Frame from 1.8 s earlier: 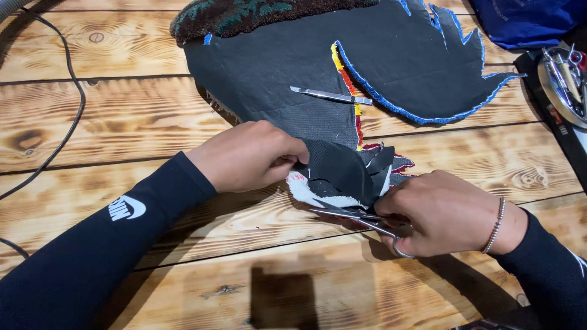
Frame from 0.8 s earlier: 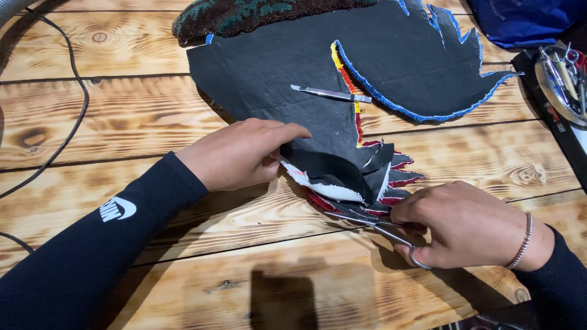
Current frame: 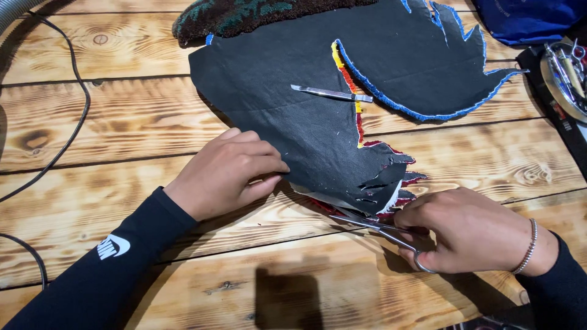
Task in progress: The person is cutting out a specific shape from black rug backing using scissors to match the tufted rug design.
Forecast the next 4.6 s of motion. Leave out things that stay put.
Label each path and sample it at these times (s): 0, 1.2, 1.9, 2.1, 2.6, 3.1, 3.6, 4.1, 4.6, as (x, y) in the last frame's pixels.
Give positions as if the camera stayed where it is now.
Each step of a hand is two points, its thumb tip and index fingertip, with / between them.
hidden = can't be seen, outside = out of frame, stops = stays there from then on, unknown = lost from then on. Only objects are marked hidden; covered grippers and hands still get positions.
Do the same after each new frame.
metal scissors: (381, 230) (385, 153) (344, 85) (370, 117) (395, 197) (359, 196) (347, 185) (339, 177) (332, 174)
black and white fabric scrap: (383, 191) (376, 190) (361, 165) (360, 166) (353, 170) (345, 139) (343, 138) (343, 138) (342, 143)
left hand: (278, 183)/(282, 172) (294, 189)/(292, 180) (299, 177)/(293, 171) (304, 182)/(298, 173) (322, 177)/(319, 168) (303, 158)/(308, 163) (302, 158)/(307, 162) (306, 157)/(311, 162) (308, 161)/(312, 167)
right hand: (419, 259)/(402, 234) (397, 188)/(399, 175) (352, 127)/(360, 123) (371, 157)/(383, 153) (409, 253)/(420, 252) (366, 234)/(396, 227) (348, 219)/(373, 210) (341, 214)/(363, 207) (332, 211)/(361, 203)

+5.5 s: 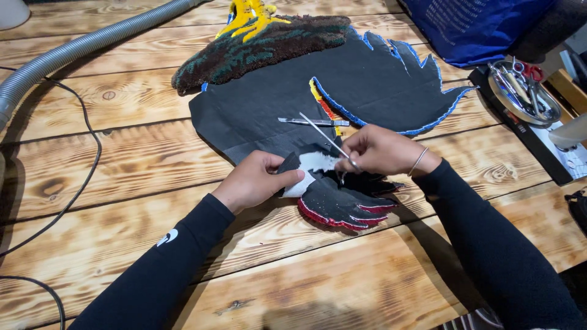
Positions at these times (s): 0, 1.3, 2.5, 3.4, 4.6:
metal scissors: (328, 140) (349, 154) (343, 155) (374, 177) (358, 167)
black rug backing sheet: (281, 126) (292, 133) (291, 135) (298, 134) (307, 132)
black and white fabric scrap: (326, 163) (369, 76) stops
left hand: (303, 176)/(299, 182) (288, 205)/(300, 188) (286, 205)/(299, 189) (315, 188)/(310, 183) (295, 157)/(296, 151)
right hand: (338, 169)/(356, 170) (352, 180)/(349, 183) (346, 183)/(348, 188) (379, 208)/(372, 201) (360, 198)/(359, 189)

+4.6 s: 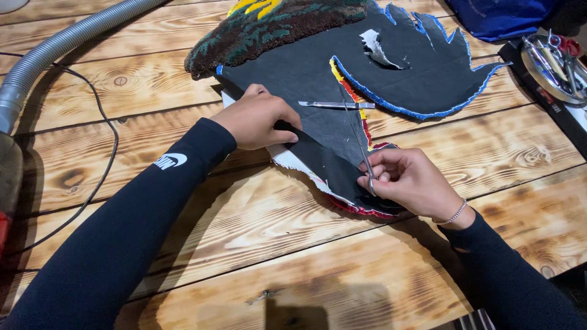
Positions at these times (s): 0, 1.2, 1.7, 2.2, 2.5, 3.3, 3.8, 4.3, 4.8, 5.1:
metal scissors: (361, 151) (378, 143) (379, 143) (378, 146) (373, 146) (376, 141) (393, 196) (369, 185) (360, 186) (358, 186)
black rug backing sheet: (307, 115) (298, 114) (298, 116) (299, 117) (297, 114) (299, 113) (297, 113) (294, 111) (290, 111) (289, 109)
left hand: (295, 141)/(296, 135) (272, 155)/(273, 141) (280, 163)/(283, 153) (289, 185)/(291, 164) (302, 193)/(304, 180) (322, 186)/(331, 154) (322, 170)/(319, 164) (315, 167)/(307, 167) (313, 165)/(306, 165) (311, 164)/(304, 165)
right hand: (363, 184)/(362, 174) (375, 179)/(371, 167) (376, 179)/(372, 168) (376, 179)/(370, 168) (372, 182)/(367, 171) (369, 181)/(366, 168) (427, 227)/(427, 218) (406, 210)/(406, 196) (399, 204)/(379, 186) (392, 203)/(377, 184)

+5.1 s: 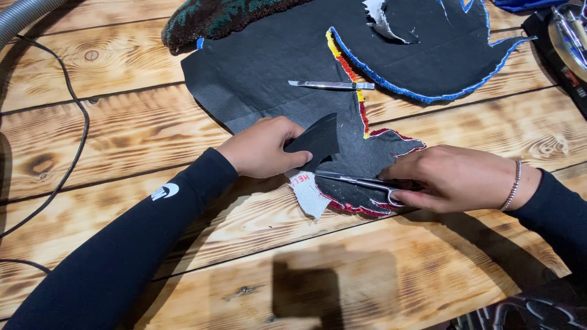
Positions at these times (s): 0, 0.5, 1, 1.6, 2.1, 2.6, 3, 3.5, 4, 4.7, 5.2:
metal scissors: (360, 182) (355, 182) (356, 182) (355, 182) (354, 182) (353, 181) (352, 180) (354, 180) (352, 180) (348, 180) (347, 178)
right hand: (395, 203)/(380, 181) (395, 201)/(375, 181) (393, 204)/(377, 177) (393, 201)/(379, 185) (386, 207)/(378, 187) (385, 205)/(375, 187) stops

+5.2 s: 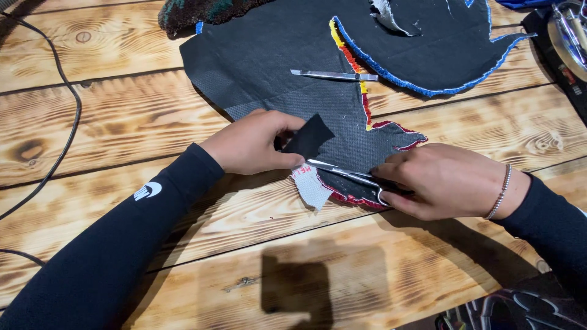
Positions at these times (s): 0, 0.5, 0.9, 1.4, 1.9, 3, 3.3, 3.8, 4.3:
metal scissors: (349, 175) (346, 174) (346, 174) (347, 173) (343, 170) (346, 170) (348, 179) (359, 192) (363, 196)
left hand: (304, 162)/(310, 148) (305, 151)/(291, 147) (305, 150)/(299, 147) (305, 149)/(303, 145) (305, 152)/(296, 149) (302, 131)/(290, 132) (289, 172)/(307, 150) (284, 175)/(299, 150) (292, 172)/(300, 151)
right hand: (386, 200)/(379, 184) (377, 203)/(379, 187) (385, 202)/(384, 189) (385, 200)/(382, 187) (375, 199)/(376, 182) (374, 206)/(388, 185) (375, 214)/(388, 193) (370, 223)/(387, 203) (373, 225)/(384, 204)

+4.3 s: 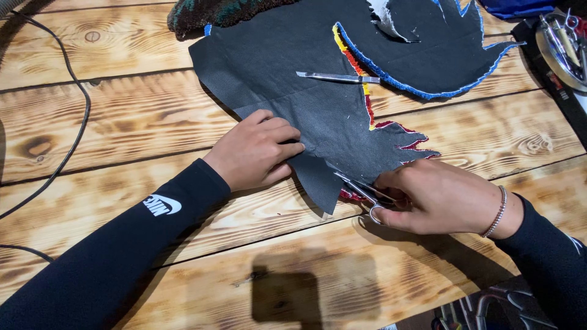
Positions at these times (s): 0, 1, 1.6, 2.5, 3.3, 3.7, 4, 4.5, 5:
metal scissors: (361, 192) (336, 193) (335, 189) (314, 191) (336, 192) (361, 189) (351, 187) (353, 184) (360, 178)
black rug backing sheet: (295, 92) (293, 85) (295, 83) (295, 82) (293, 83) (298, 80) (305, 66) (313, 62) (313, 64)
left hand: (292, 169)/(299, 149) (305, 136)/(305, 136) (301, 134)/(303, 129) (300, 132)/(303, 127) (304, 125)/(307, 120) (318, 122)/(319, 121) (338, 125)/(341, 121) (348, 126)/(348, 123) (344, 120)/(344, 116)
right hand: (372, 219)/(382, 199) (370, 208)/(343, 228) (365, 207)/(334, 218) (323, 216)/(305, 220) (356, 221)/(332, 238) (368, 230)/(383, 206) (359, 228)/(383, 214) (358, 220)/(379, 208) (382, 217)/(399, 208)

